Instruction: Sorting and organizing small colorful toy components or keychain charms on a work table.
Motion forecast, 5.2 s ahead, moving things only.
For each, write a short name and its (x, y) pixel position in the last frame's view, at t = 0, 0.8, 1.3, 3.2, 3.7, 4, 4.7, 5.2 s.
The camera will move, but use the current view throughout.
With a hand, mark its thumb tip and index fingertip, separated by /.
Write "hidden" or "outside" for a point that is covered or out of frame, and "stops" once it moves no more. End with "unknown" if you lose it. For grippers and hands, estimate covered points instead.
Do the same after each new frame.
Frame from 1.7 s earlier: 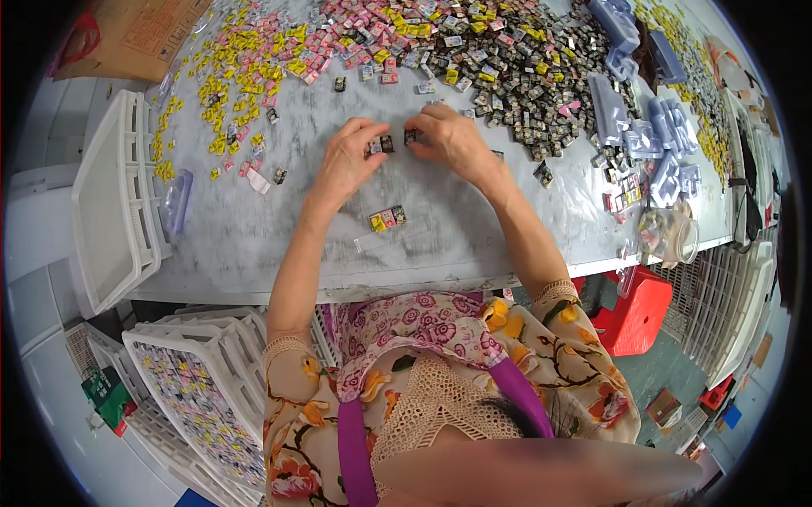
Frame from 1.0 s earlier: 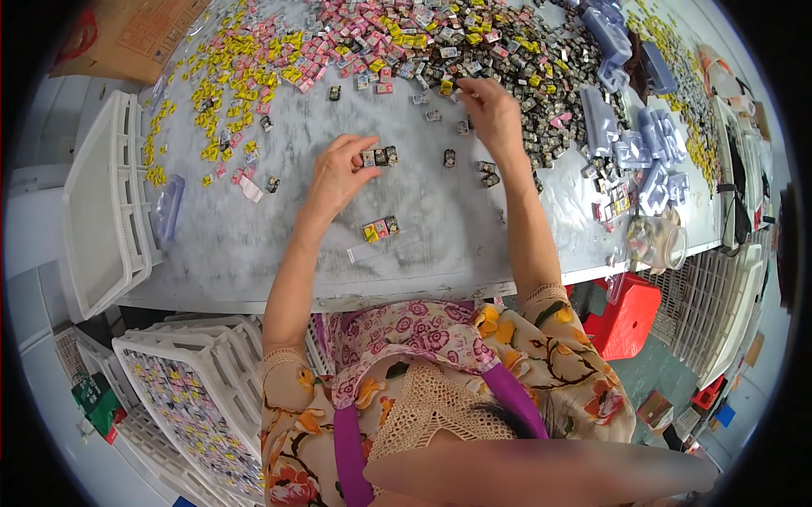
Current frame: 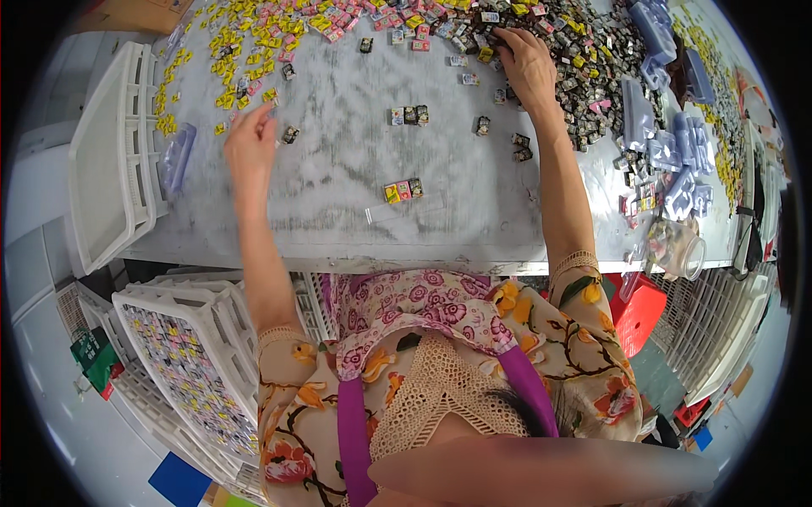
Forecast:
black tile: (422, 114) (422, 114) (422, 117) (491, 100) hidden hidden hidden hidden
pink tile: (265, 120) (264, 120) (265, 119) (383, 118) stops
pale blue tile: (397, 37) (397, 37) (397, 37) (397, 37) (374, 65) (361, 81) (371, 123) (374, 121)
pale grey tile: (500, 95) (500, 95) (500, 95) (500, 95) (458, 65) (447, 81) (419, 123) (422, 119)
left hand: (276, 121)/(270, 106) (276, 126)/(264, 113) (269, 124)/(260, 115) (382, 125)/(371, 105) (398, 44)/(403, 31) (369, 93)/(370, 74) (379, 139)/(379, 111) (327, 42)/(320, 25)
right hand: (502, 48)/(498, 30) (453, 109)/(448, 84) (433, 129)/(428, 105) (499, 94)/(497, 71) (458, 66)/(453, 57) (434, 103)/(433, 93) (426, 128)/(419, 108) (457, 5)/outside

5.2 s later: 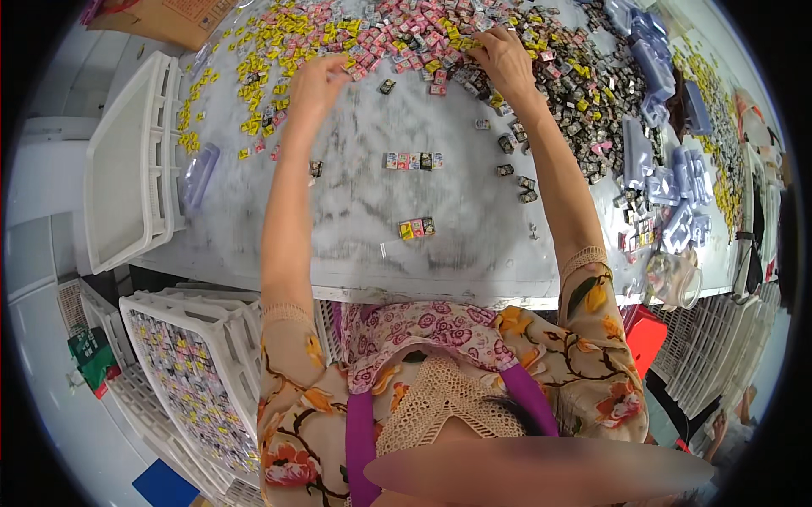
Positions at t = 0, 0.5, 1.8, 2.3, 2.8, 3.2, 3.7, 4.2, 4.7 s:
grey-white tile: (415, 161) (415, 161) (415, 161) (415, 161) (415, 161) (415, 161) (412, 163) (420, 222) (420, 244)
black tile: (425, 161) (425, 161) (425, 161) (425, 161) (425, 161) (427, 161) (424, 163) (433, 221) (431, 243)
pink tile: (403, 161) (403, 161) (403, 161) (403, 161) (403, 161) (405, 161) (401, 163) (408, 223) (408, 247)
pale blue tile: (391, 161) (391, 161) (391, 161) (391, 161) (391, 161) (394, 161) (391, 162) (396, 225) (399, 248)
pale grey tile: (436, 161) (436, 161) (436, 161) (436, 161) (436, 161) (438, 161) (433, 163) (443, 219) (441, 242)
yellow tile: (348, 62) (348, 61) (381, 160) (381, 161) (381, 162) (382, 162) (379, 163) (387, 228) (390, 251)
black tile with pink print: hidden hidden hidden (452, 85) (450, 116) (452, 159) (443, 162) (455, 220) hidden
yellow tile: hidden hidden (477, 108) (465, 128) stops
left hand: (352, 80)/(346, 62) (351, 70)/(346, 53) (384, 171)/(383, 149) (384, 175)/(382, 149) (385, 178)/(385, 151) (387, 177)/(387, 150) (389, 174)/(389, 150) (394, 233)/(393, 214) (397, 258)/(393, 236)
right hand: (474, 50)/(477, 34) (488, 73)/(486, 61) (481, 113)/(477, 97) (453, 93)/(456, 82) (455, 126)/(448, 108) (460, 171)/(450, 148) (441, 176)/(434, 152) (453, 229)/(445, 207) (451, 251)/(441, 231)

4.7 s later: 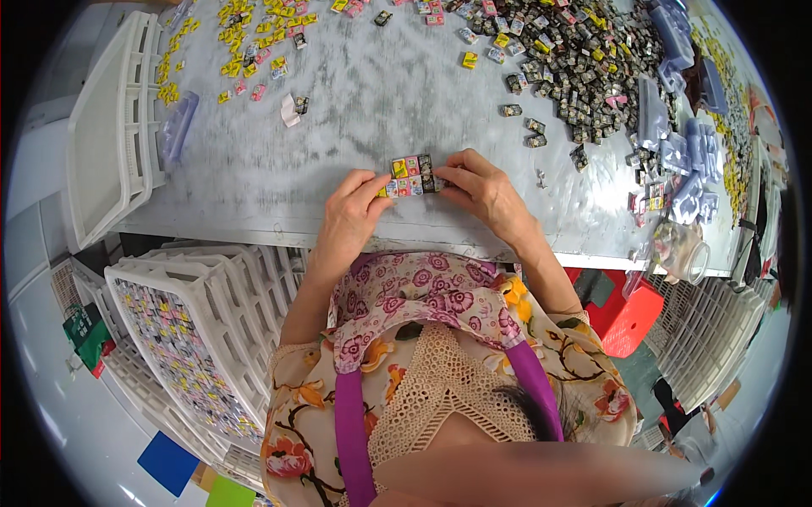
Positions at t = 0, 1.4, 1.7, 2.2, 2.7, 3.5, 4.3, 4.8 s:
short row of yellow, pink and black tiles: (411, 166) (411, 166) (411, 166) (411, 166) (411, 166) (411, 166) (391, 176) (261, 249)
clear plastic tile case: (414, 188) (414, 188) (414, 188) hidden hidden (423, 184) (392, 197) (275, 270)
grey-white tile: (415, 185) hidden hidden hidden hidden hidden (415, 183) (311, 208)
black tile: (428, 184) hidden (424, 182) (424, 182) hidden hidden (427, 183) (318, 207)
pink tile: (402, 188) hidden hidden hidden hidden hidden (401, 186) (302, 215)
pale blue tile: (392, 189) hidden hidden hidden hidden hidden (387, 187) (290, 228)
pale grey tile: (439, 183) (439, 180) (439, 180) hidden hidden (438, 179) (436, 183) (322, 211)
yellow tile: (382, 191) hidden hidden hidden hidden hidden (376, 189) (275, 230)
black tile with pink print: hidden (451, 178) (451, 178) hidden hidden (451, 177) (453, 181) (338, 198)
left hand: (389, 200)/(386, 175) (426, 222)/(432, 178) (412, 204)/(413, 163) (418, 205)/(419, 166) (414, 202)/(421, 163) (417, 205)/(431, 172) (359, 194)/(351, 166) (273, 248)/(266, 215)
right hand: (449, 193)/(439, 171) (453, 202)/(450, 155) (456, 201)/(455, 161) (440, 188)/(435, 168) (442, 190)/(435, 169) (454, 201)/(449, 154) (443, 195)/(438, 154) (348, 213)/(317, 160)

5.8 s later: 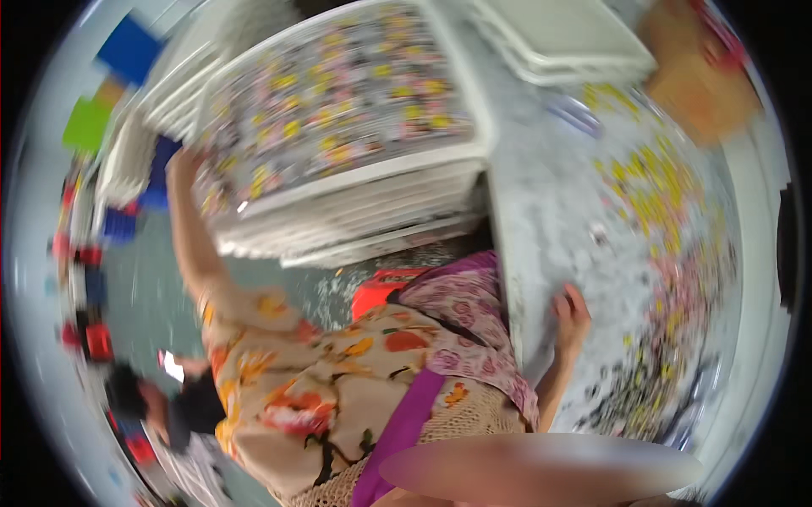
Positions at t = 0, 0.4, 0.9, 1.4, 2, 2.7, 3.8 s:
clear plastic tile case: hidden hidden (551, 98) (544, 93) (596, 145) (557, 313) (557, 313)
left hand: (191, 153)/(187, 152) (291, 86)/(294, 66) (542, 102)/(542, 99) (533, 93)/(533, 91) (586, 157)/(585, 154) (633, 245)/(641, 246) (618, 266)/(627, 266)
right hand: (557, 295)/(562, 283) (569, 271)/(579, 256) (577, 258)/(590, 245) (577, 263)/(591, 253) (617, 349)/(627, 344) (613, 315)/(618, 313) (625, 308)/(634, 298)

